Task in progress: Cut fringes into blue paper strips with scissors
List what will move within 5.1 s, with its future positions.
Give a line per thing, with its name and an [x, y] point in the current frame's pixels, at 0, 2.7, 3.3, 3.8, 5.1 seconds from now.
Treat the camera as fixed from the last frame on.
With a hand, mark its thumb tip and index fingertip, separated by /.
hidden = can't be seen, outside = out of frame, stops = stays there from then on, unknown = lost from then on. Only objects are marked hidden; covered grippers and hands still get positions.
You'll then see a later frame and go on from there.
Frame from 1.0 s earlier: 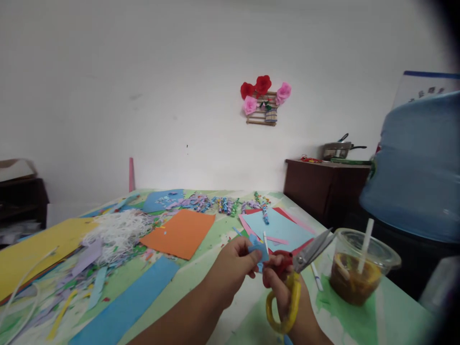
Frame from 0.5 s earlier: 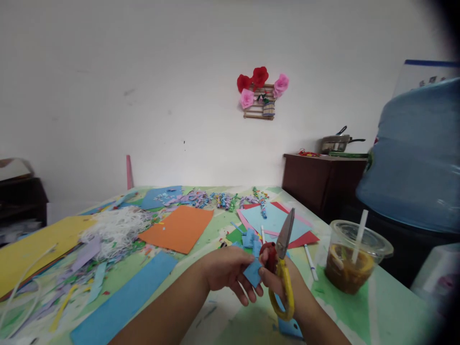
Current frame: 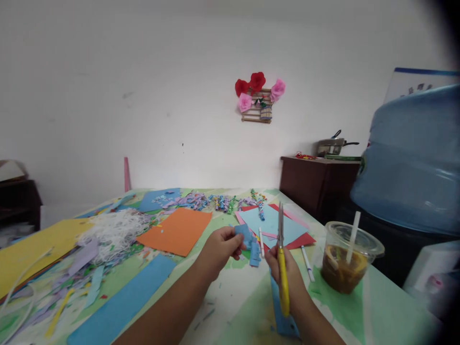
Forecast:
scissors with yellow and red handles: [281, 255] hidden [269, 266] [265, 265] [259, 280]
small folded blue paper piece: [243, 236] [251, 247] [241, 234] [234, 231] [238, 249]
left hand: [245, 234]/[245, 244] [248, 264]/[247, 256] [245, 236]/[244, 242] [239, 232]/[238, 241] [241, 249]/[240, 259]

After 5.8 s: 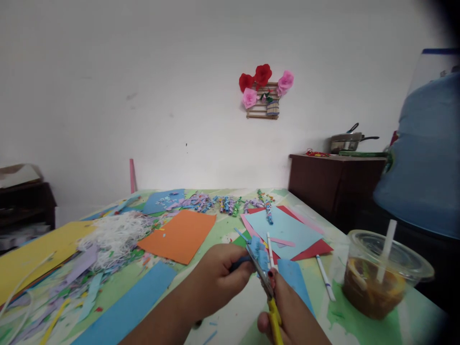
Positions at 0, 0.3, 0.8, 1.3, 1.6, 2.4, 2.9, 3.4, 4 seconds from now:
right hand: [259, 310]/[260, 273] [256, 315]/[260, 270] [259, 314]/[265, 269] [258, 319]/[260, 274] [260, 317]/[261, 280] [261, 316]/[263, 272] [264, 320]/[263, 274] [264, 316]/[265, 286] [268, 314]/[265, 280]

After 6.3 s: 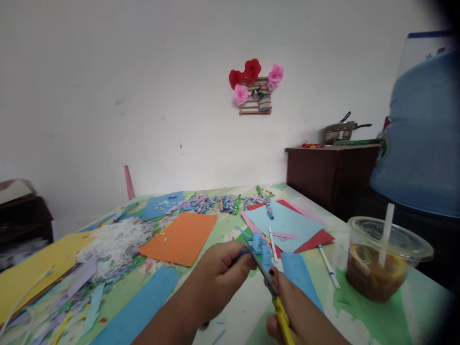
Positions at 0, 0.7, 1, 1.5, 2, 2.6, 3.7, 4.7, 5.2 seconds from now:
scissors with yellow and red handles: [275, 296] [274, 294] [274, 296] [274, 302] [273, 298] [273, 305] [275, 312] [275, 304] [273, 317]
small folded blue paper piece: [244, 252] [243, 252] [238, 244] [243, 255] [242, 253] [245, 256] [249, 270] [242, 259] [249, 273]
left hand: [254, 255]/[249, 275] [247, 256]/[250, 274] [244, 250]/[243, 270] [247, 259]/[240, 281] [250, 261]/[243, 282] [248, 259]/[242, 284] [255, 273]/[250, 301] [253, 270]/[243, 298] [252, 278]/[244, 300]
right hand: [271, 324]/[261, 285] [273, 320]/[265, 291] [272, 325]/[262, 282] [269, 326]/[257, 283] [261, 314]/[259, 289] [266, 332]/[261, 273] [274, 336]/[263, 290] [271, 332]/[262, 280] [262, 334]/[260, 277]

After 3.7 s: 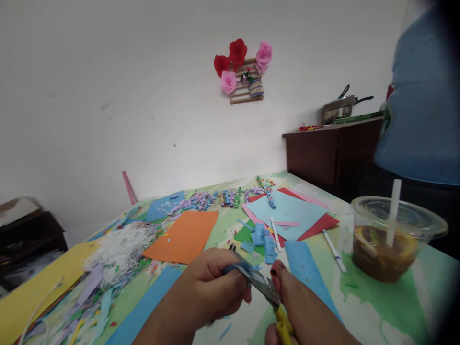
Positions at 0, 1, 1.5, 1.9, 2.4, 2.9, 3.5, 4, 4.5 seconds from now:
scissors with yellow and red handles: [277, 305] [276, 297] [276, 309] [277, 316] [275, 317] [277, 310] [276, 309] [276, 319] hidden
small folded blue paper piece: [241, 268] [235, 257] [241, 271] [241, 282] [243, 286] [243, 276] [241, 268] [243, 280] [241, 287]
left hand: [245, 273]/[244, 302] [246, 268]/[237, 298] [246, 276]/[236, 302] [238, 288]/[247, 311] [241, 293]/[245, 319] [257, 288]/[236, 317] [246, 279]/[239, 304] [242, 289]/[232, 314] [242, 298]/[246, 330]
right hand: [277, 329]/[265, 283] [273, 327]/[262, 273] [265, 327]/[261, 270] [251, 292]/[250, 276] outside/[257, 281] [274, 335]/[259, 280] [275, 344]/[265, 269] [266, 344]/[258, 278] unknown

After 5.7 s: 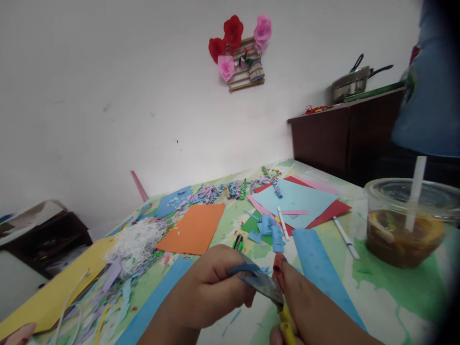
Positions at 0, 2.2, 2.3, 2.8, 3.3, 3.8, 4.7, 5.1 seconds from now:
scissors with yellow and red handles: [282, 304] [291, 257] [286, 259] [273, 273] [270, 277] [270, 282] [267, 286] [269, 293]
small folded blue paper piece: [244, 269] [142, 233] [187, 245] [216, 236] [231, 248] [223, 241] [231, 249] [231, 257]
left hand: [256, 288]/[248, 311] [158, 234]/[169, 223] [196, 243]/[200, 248] [228, 236]/[227, 250] [241, 246]/[238, 269] [230, 244]/[229, 257] [237, 252]/[238, 269] [236, 259]/[240, 276]
right hand: [280, 328]/[267, 271] [266, 270]/[259, 257] [263, 272]/[257, 258] [268, 298]/[263, 255] [266, 302]/[262, 269] [266, 308]/[260, 267] [265, 315]/[257, 277] [267, 326]/[259, 274]

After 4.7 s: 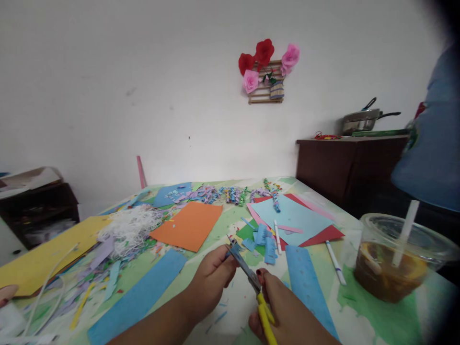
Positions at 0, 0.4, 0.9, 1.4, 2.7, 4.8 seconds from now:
scissors with yellow and red handles: [259, 292] [260, 299] [261, 305] [261, 307] [262, 310] hidden
small folded blue paper piece: [233, 249] [233, 257] [232, 264] [232, 266] [235, 268] [241, 260]
left hand: [239, 253]/[236, 269] [239, 258]/[238, 276] [233, 266]/[236, 284] [235, 267]/[238, 285] [239, 272]/[235, 295] [241, 267]/[234, 284]
right hand: [254, 318]/[250, 282] [255, 329]/[252, 279] [256, 340]/[251, 286] [261, 341]/[253, 288] [255, 339]/[251, 281] unknown

